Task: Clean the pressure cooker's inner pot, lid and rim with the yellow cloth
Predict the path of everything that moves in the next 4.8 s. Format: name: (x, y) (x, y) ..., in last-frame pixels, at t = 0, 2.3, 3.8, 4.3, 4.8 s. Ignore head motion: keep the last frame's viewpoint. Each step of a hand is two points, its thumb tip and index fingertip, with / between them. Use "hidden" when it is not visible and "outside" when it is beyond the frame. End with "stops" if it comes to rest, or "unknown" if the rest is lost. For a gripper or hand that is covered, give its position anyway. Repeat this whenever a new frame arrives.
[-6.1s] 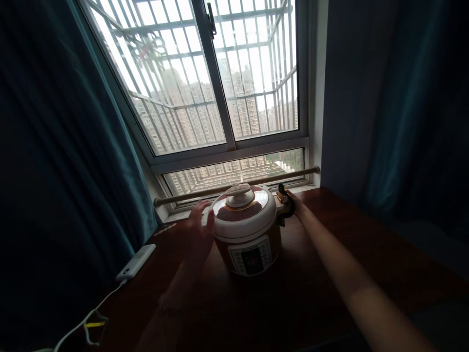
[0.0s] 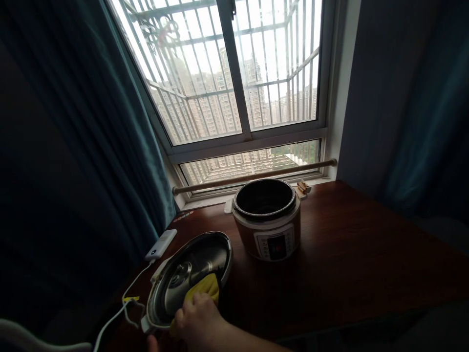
yellow cloth with black trim: (203, 290) (312, 172) (285, 181) (289, 146) (395, 177)
black inner pot: (265, 199) (265, 199) (264, 195) (264, 165) (369, 214)
right hand: (182, 338)/(184, 323) (288, 175)/(289, 178) (282, 187)/(283, 178) (288, 148)/(293, 142) (390, 170)/(397, 168)

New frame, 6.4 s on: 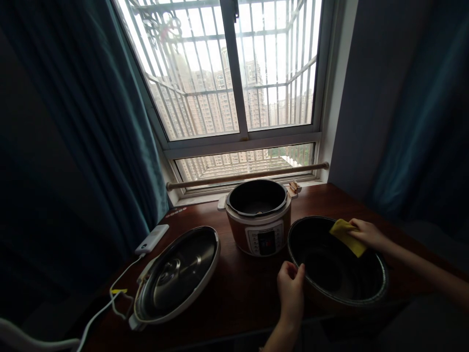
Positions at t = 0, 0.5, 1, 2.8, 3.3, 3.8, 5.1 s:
yellow cloth with black trim: (349, 237) (347, 235) (383, 174) (333, 162) (380, 246) hidden (321, 246)
black inner pot: (336, 264) (336, 262) (335, 264) (336, 263) (336, 265) (304, 262) (272, 266)
left hand: (302, 264)/(298, 275) (300, 262)/(297, 275) (292, 261)/(298, 276) (290, 279)/(290, 270) (284, 261)/(281, 248) (248, 269)/(256, 253) (249, 293)/(243, 269)
right hand: (349, 231)/(349, 231) (347, 230)/(348, 230) (386, 164)/(365, 164) (352, 159)/(332, 162) (395, 246)/(391, 256) unknown

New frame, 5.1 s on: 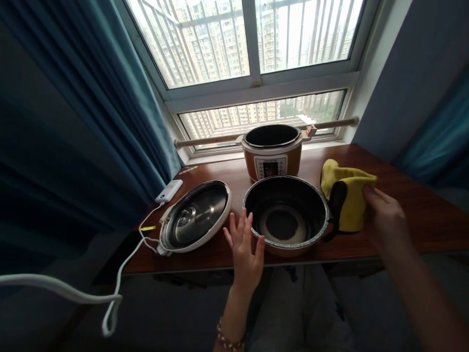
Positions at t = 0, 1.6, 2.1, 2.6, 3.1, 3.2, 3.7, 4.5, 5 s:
yellow cloth with black trim: (346, 197) (278, 187) (285, 184) (314, 210) (268, 255) (281, 254) (260, 238) (274, 191) (276, 190)
black inner pot: (285, 214) (286, 215) (285, 215) (285, 214) (294, 211) (294, 211) (294, 213) stops
left hand: (261, 235)/(254, 215) (271, 242)/(280, 246) (271, 243)/(279, 236) (272, 243)/(278, 230) (252, 239)/(255, 215) (273, 244)/(279, 221) (301, 252)/(303, 249) (264, 186)/(270, 181) (279, 197)/(279, 199)
right hand: (356, 190)/(347, 188) (286, 188)/(282, 190) (294, 183)/(286, 183) (315, 214)/(315, 216) (273, 246)/(268, 247) (275, 247)/(266, 249) (315, 228)/(320, 241) (319, 227)/(325, 241) (320, 227)/(325, 241)

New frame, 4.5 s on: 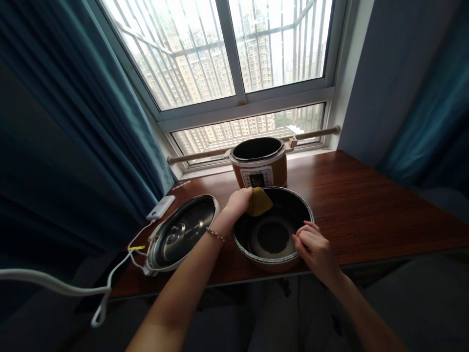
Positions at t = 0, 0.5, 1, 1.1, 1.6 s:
yellow cloth with black trim: (259, 202) (262, 202) (249, 219) (254, 228) (264, 246)
left hand: (249, 198)/(255, 193) (264, 208)/(264, 210) (266, 234)/(265, 230) (262, 246)/(260, 245) (273, 255)/(274, 266)

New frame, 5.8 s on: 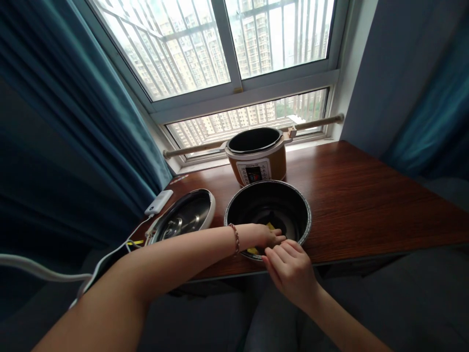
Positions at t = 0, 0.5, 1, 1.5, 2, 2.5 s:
yellow cloth with black trim: (262, 241) (258, 242) (252, 244) (253, 238) (246, 242) (238, 248)
right hand: (266, 257)/(265, 257) (266, 256)/(266, 257) (265, 256)/(266, 257) (265, 258)/(263, 253) (238, 264)/(241, 228) (253, 266)/(243, 253)

